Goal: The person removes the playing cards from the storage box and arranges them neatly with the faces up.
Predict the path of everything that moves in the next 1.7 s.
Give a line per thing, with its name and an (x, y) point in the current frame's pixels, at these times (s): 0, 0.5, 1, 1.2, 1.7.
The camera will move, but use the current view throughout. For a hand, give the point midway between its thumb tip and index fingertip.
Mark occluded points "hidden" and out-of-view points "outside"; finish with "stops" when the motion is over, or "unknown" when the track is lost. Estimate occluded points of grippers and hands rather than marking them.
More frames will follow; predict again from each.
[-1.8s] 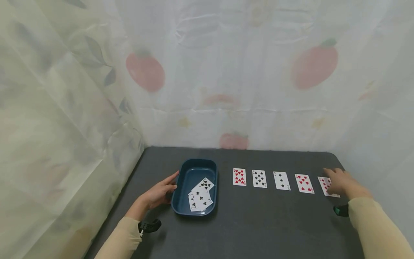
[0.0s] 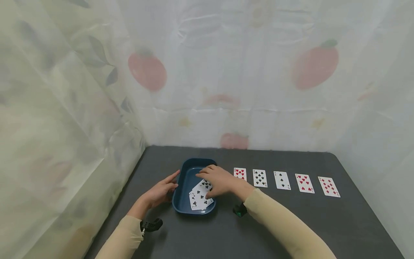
right hand: (196, 186) (197, 196) stops

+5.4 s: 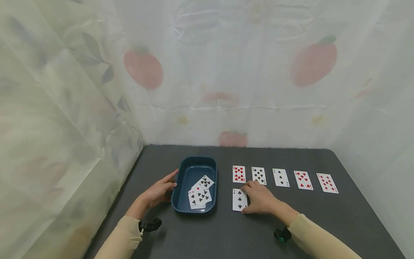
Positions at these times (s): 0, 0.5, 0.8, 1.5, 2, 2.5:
right hand: (237, 202) (237, 202) (237, 202) (231, 188) (210, 183) (196, 194)

